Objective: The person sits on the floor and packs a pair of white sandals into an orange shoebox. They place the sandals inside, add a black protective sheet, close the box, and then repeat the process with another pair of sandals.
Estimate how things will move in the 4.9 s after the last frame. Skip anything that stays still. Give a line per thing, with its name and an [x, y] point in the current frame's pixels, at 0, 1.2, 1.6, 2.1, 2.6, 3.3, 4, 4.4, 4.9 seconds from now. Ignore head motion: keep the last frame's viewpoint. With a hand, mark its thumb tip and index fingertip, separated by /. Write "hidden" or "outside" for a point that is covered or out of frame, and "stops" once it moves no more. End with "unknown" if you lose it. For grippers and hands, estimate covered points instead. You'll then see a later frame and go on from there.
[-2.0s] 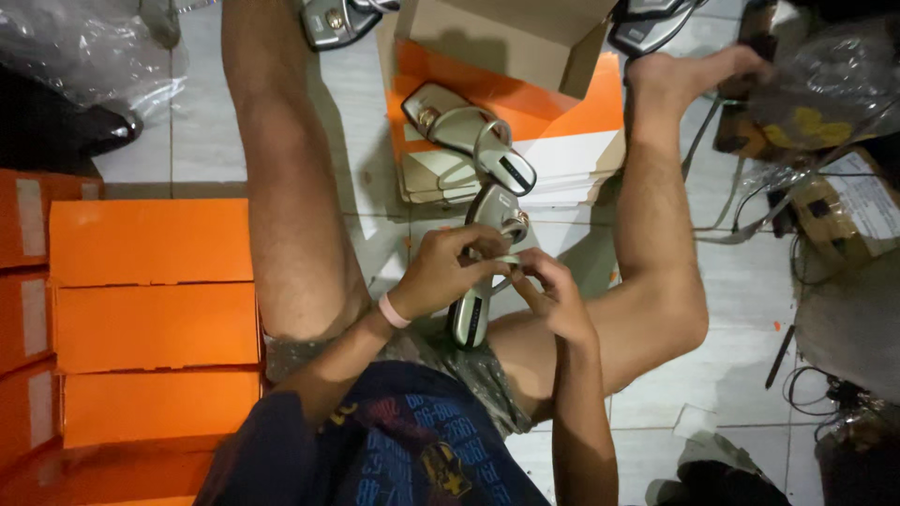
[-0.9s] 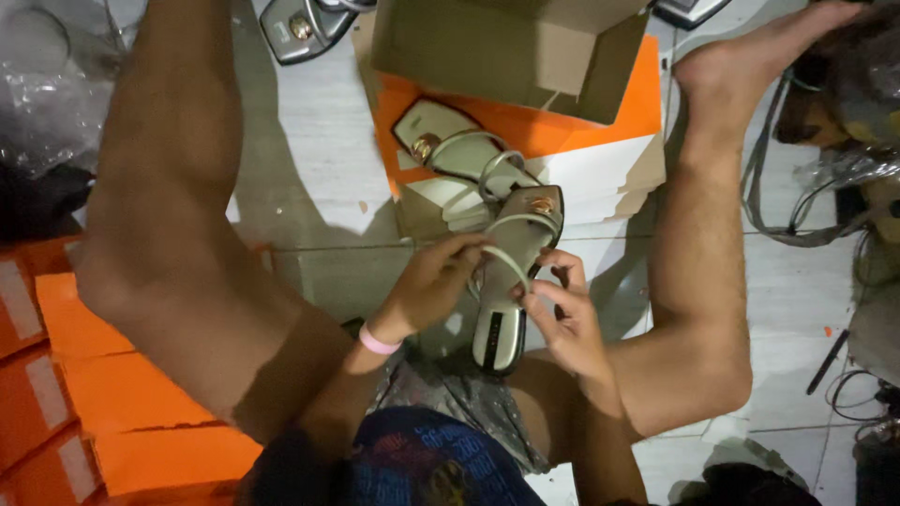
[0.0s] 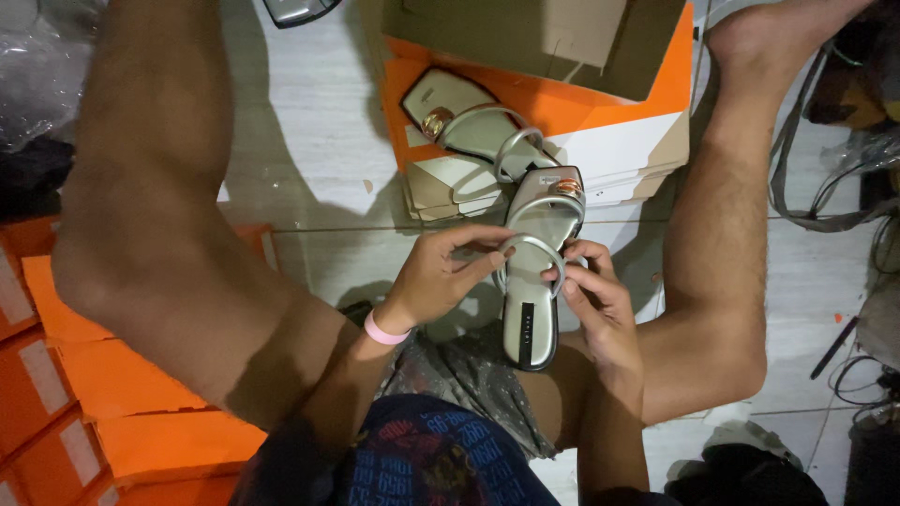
silver-white strappy sandal with gold toe ring: [540, 264] [532, 253] [541, 240] [573, 257] [571, 239] [592, 255] [602, 244] stops
left hand: [500, 259]/[512, 234] [510, 269]/[519, 250] [515, 262]/[522, 244] [539, 301]/[535, 273] [558, 302]/[542, 262] [557, 308]/[559, 279] [574, 325]/[563, 271] [574, 319]/[560, 264] [568, 321]/[558, 268]
right hand: [561, 285]/[548, 280] [550, 283]/[549, 266] [561, 265]/[569, 249] [576, 277]/[577, 265] [587, 282]/[583, 272] [588, 295]/[595, 281] [589, 298]/[600, 293] stops

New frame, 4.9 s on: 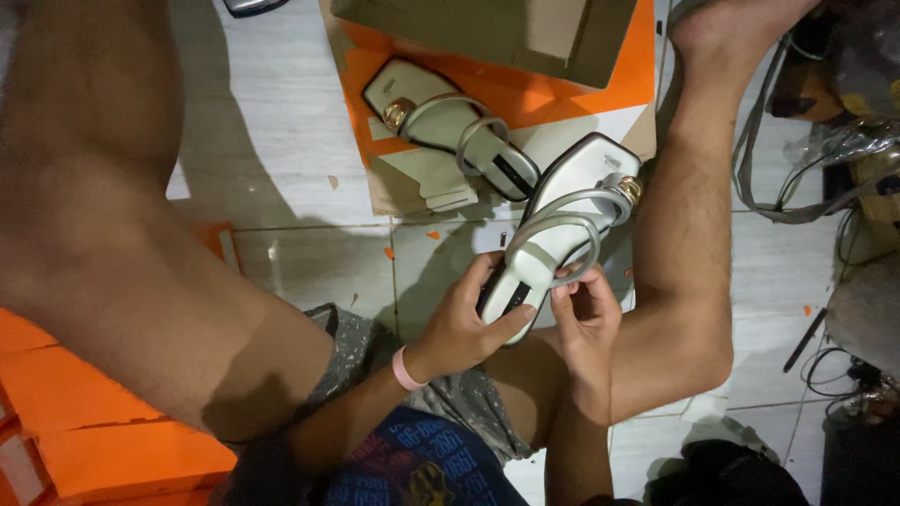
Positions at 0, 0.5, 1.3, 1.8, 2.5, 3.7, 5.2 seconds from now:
left hand: [530, 311]/[520, 257] [519, 297]/[522, 273] [527, 304]/[512, 253] [526, 300]/[506, 248] [519, 293]/[507, 243] [523, 304]/[503, 250] [533, 325]/[503, 262]

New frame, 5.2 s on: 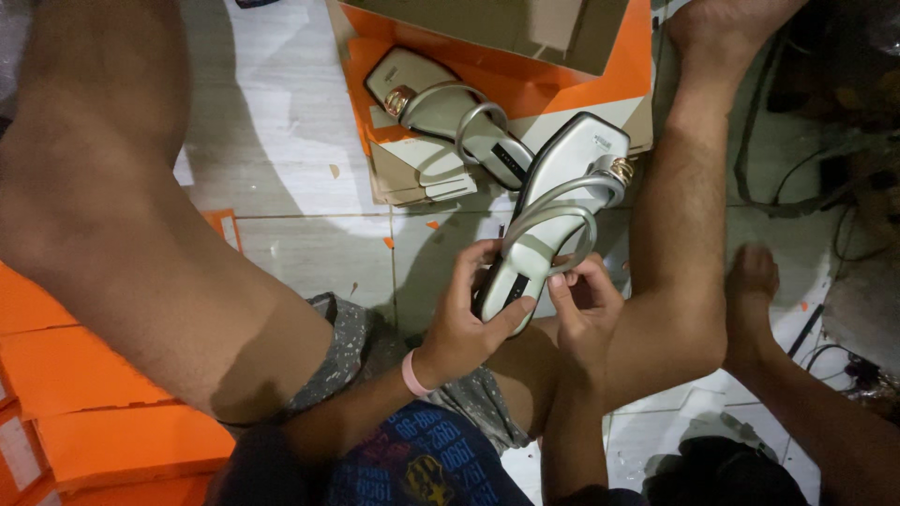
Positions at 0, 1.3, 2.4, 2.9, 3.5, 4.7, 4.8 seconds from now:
silver-white strappy sandal with gold toe ring: [550, 218] [545, 216] [525, 202] [525, 200] [530, 217] [509, 225] [505, 225]
left hand: [528, 304]/[500, 242] [528, 300]/[498, 241] [517, 292]/[480, 234] [517, 292]/[480, 236] [514, 299]/[483, 243] [476, 220]/[480, 195] [477, 226]/[484, 205]
right hand: [550, 276]/[555, 267] [547, 273]/[557, 268] [544, 273]/[549, 259] [542, 272]/[547, 258] [559, 267]/[561, 250] [517, 260]/[518, 252] [522, 256]/[517, 246]

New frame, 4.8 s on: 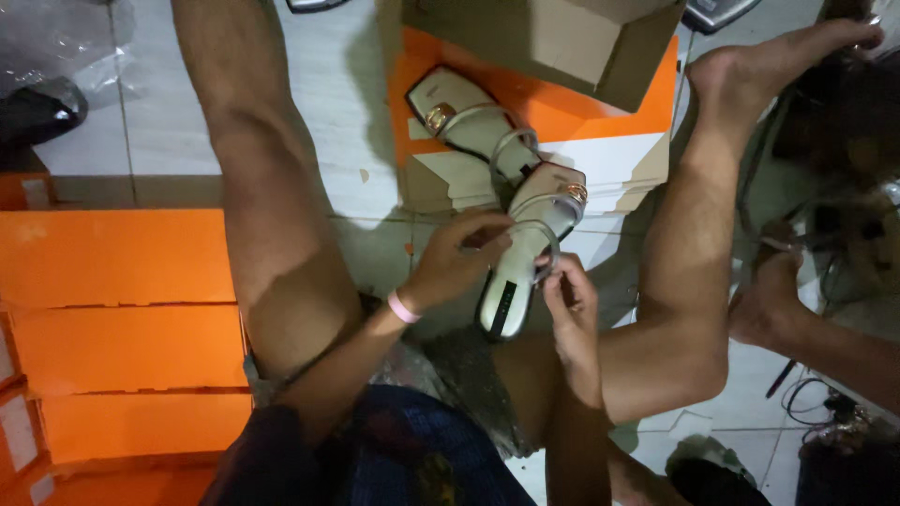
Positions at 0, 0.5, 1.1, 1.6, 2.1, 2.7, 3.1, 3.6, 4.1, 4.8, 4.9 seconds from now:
silver-white strappy sandal with gold toe ring: [530, 245] [529, 229] [524, 231] [523, 227] [535, 227] [542, 224] [542, 220] [541, 216] [543, 222] [537, 266] [534, 266]
left hand: [506, 244]/[513, 225] [516, 256]/[517, 245] [493, 249]/[508, 236] [502, 239]/[500, 223] [518, 253]/[514, 228] [530, 253]/[537, 244] [530, 254]/[534, 246] [536, 259]/[537, 251] [524, 256]/[522, 220] [511, 289]/[514, 284] [512, 287]/[516, 287]
right hand: [543, 275]/[539, 265] [534, 266]/[536, 256] [533, 264]/[533, 249] [530, 264]/[534, 250] [537, 263]/[545, 252] [539, 258]/[546, 248] [538, 265]/[547, 243] [541, 259]/[550, 250] [553, 259]/[562, 255] [565, 280]/[555, 276] [568, 281]/[557, 275]

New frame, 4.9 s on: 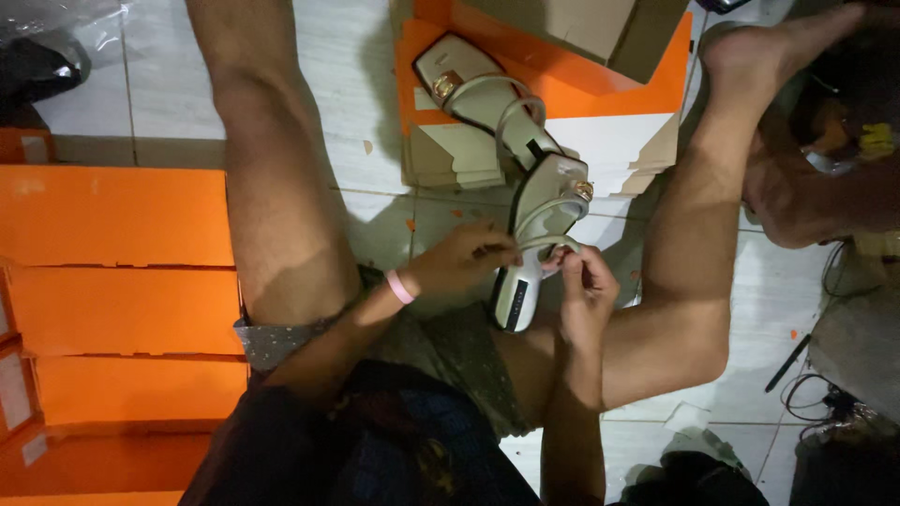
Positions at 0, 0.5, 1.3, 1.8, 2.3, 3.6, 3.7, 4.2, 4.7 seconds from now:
silver-white strappy sandal with gold toe ring: [536, 239] [531, 250] [518, 240] [494, 261] [511, 269] [540, 291] [543, 288] [523, 270] [524, 267]
left hand: [512, 259]/[517, 260] [508, 261]/[515, 259] [513, 283]/[506, 277] [489, 294]/[485, 284] [512, 318]/[489, 304] [505, 289]/[509, 277] [506, 287]/[518, 270] [527, 279]/[538, 264] [506, 278]/[517, 257]
right hand: [570, 255]/[559, 250] [567, 257]/[554, 261] [526, 289]/[524, 284] [534, 321]/[533, 324] [539, 334]/[540, 332] [542, 320]/[540, 312] [546, 314]/[542, 307] [548, 280]/[546, 268] [554, 270]/[549, 267]

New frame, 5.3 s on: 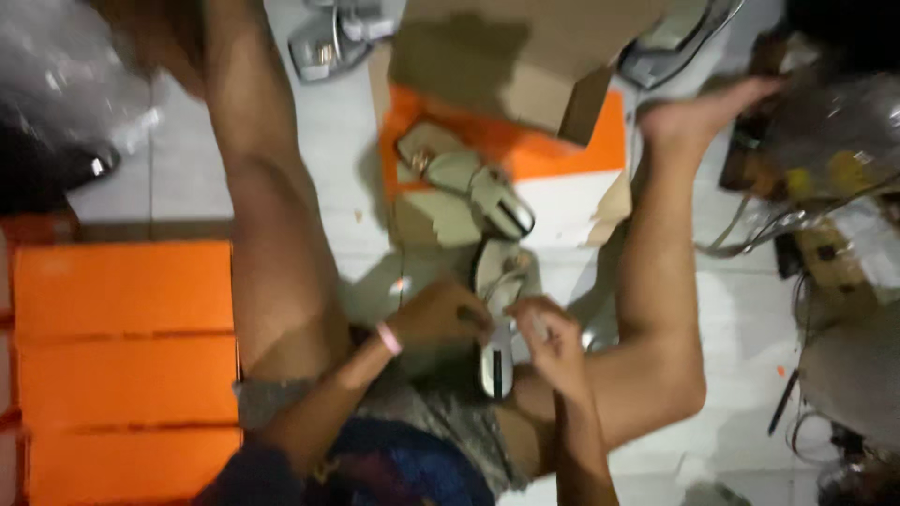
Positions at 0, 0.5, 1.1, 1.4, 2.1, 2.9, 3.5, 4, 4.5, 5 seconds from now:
silver-white strappy sandal with gold toe ring: [501, 315] [492, 326] [484, 320] [443, 340] [474, 334] [478, 352] [472, 343] [452, 337] [455, 329] [477, 290]
left hand: [482, 334]/[485, 326] [485, 345]/[478, 345] [475, 331]/[473, 329] [453, 332]/[453, 333] [459, 379]/[436, 373] [473, 392]/[467, 377] [465, 376]/[487, 357] [449, 377]/[456, 359] [444, 340]/[453, 323] [461, 360]/[465, 340]
right hand: [524, 321]/[517, 317] [506, 340]/[501, 329] [489, 342]/[481, 326] [475, 350]/[464, 339] [465, 371]/[465, 362] [478, 380]/[482, 378] [480, 385]/[476, 378] [499, 391]/[494, 382] [514, 344]/[508, 314] [493, 362]/[493, 335]

